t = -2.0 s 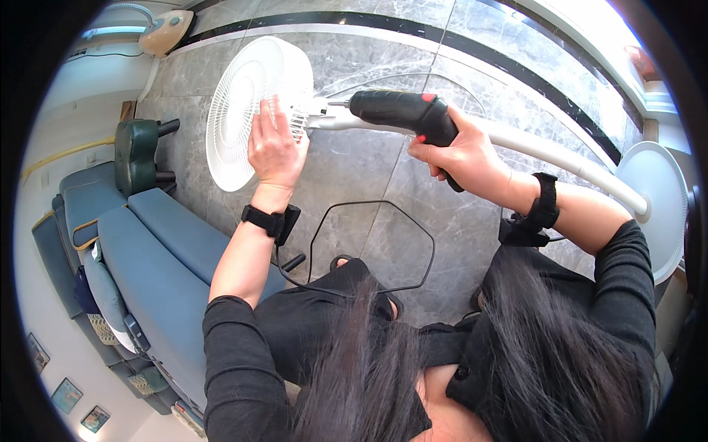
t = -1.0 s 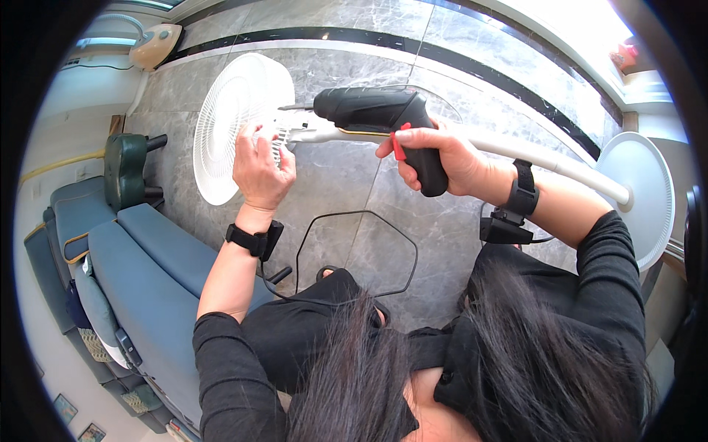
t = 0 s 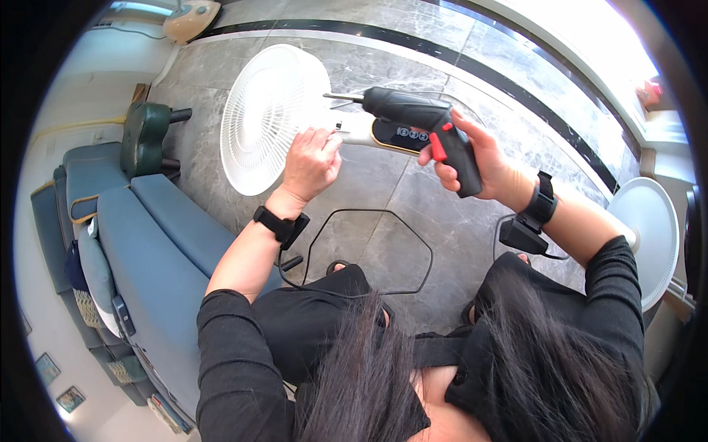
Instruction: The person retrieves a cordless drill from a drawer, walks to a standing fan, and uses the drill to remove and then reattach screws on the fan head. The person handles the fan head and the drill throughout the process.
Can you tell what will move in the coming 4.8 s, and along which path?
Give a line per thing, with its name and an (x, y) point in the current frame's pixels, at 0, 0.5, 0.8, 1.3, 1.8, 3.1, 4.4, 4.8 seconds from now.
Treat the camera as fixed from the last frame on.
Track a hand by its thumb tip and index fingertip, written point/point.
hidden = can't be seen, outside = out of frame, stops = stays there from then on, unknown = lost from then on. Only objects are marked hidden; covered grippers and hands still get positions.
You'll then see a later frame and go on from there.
black and red cordless drill: (426, 116) (383, 149) (351, 135) (234, 158) (154, 178) (150, 177) (194, 130) (245, 120)
white standing fan: (365, 130) (387, 126) (387, 126) (387, 126) (376, 131) (573, 32) (680, 170) hidden
left hand: (334, 152)/(337, 141) (393, 189)/(402, 145) (363, 148)/(387, 122) (201, 151)/(246, 137) (118, 184)/(146, 166) (118, 188)/(135, 169) (153, 116)/(187, 108) (202, 94)/(245, 101)
right hand: (453, 107)/(413, 129) (407, 183)/(398, 131) (391, 184)/(369, 134) (452, 183)/(444, 141) (453, 161)/(450, 153) outside unknown

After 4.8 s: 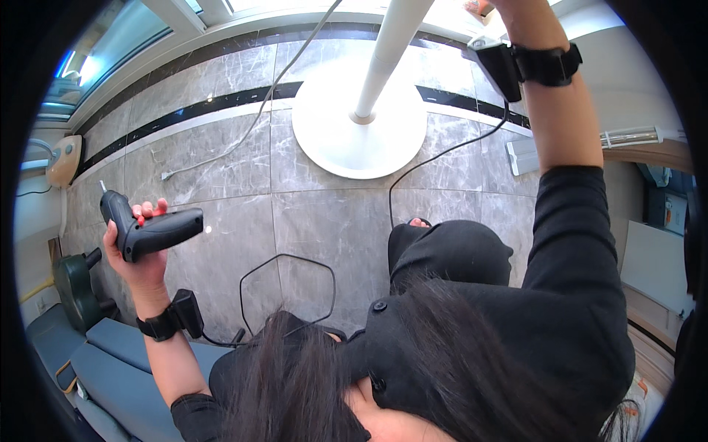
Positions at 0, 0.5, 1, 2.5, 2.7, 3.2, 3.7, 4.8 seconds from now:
black and red cordless drill: (139, 233) (167, 226) (174, 222) (172, 224) (142, 245) (95, 292) hidden hidden
left hand: (106, 227)/(134, 219) (135, 213)/(161, 214) (145, 206)/(173, 210) (150, 208)/(173, 213) (117, 230)/(139, 227) (76, 291)/(96, 276) unknown

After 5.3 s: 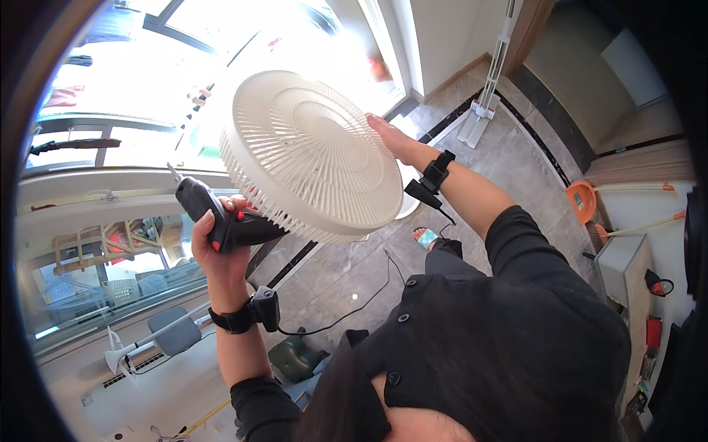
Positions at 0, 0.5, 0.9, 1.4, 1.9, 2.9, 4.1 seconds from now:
black and red cordless drill: (219, 221) (223, 213) (233, 184) (255, 151) (228, 183) (251, 155) (335, 403)
white standing fan: (321, 160) (319, 166) (328, 158) (348, 155) (351, 158) (340, 151) (340, 151)
left hand: (203, 216)/(225, 205) (210, 208)/(234, 199) (227, 181)/(255, 177) (265, 158)/(291, 160) (210, 156)/(231, 165) (221, 136)/(244, 133) (340, 401)/(344, 389)
right hand: (369, 117)/(365, 117) (370, 130)/(358, 133) (368, 131)/(355, 137) (369, 157)/(362, 143) (397, 135)/(382, 145) (398, 213)/(387, 211) (386, 299)/(376, 295)

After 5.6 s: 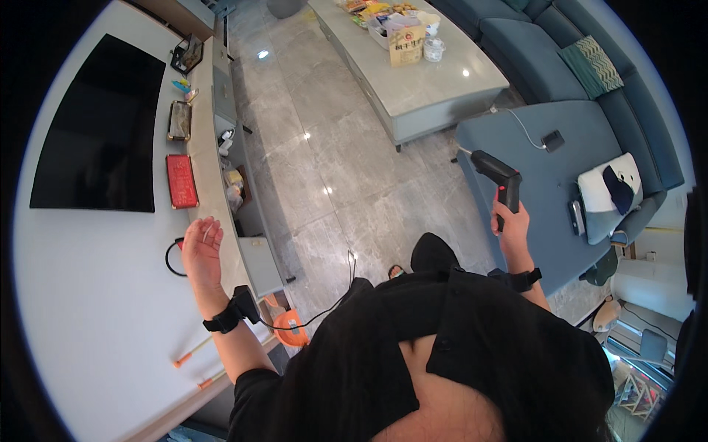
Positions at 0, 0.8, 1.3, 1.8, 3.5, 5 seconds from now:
black and red cordless drill: (501, 179) (329, 44) (309, 14) outside outside outside
left hand: (191, 228)/(199, 221) (159, 98)/(163, 95) (186, 35)/(190, 33) (183, 19)/(186, 18) outside outside
right hand: (496, 202)/(499, 201) (329, 56)/(333, 55) (304, 23)/(309, 24) outside outside outside

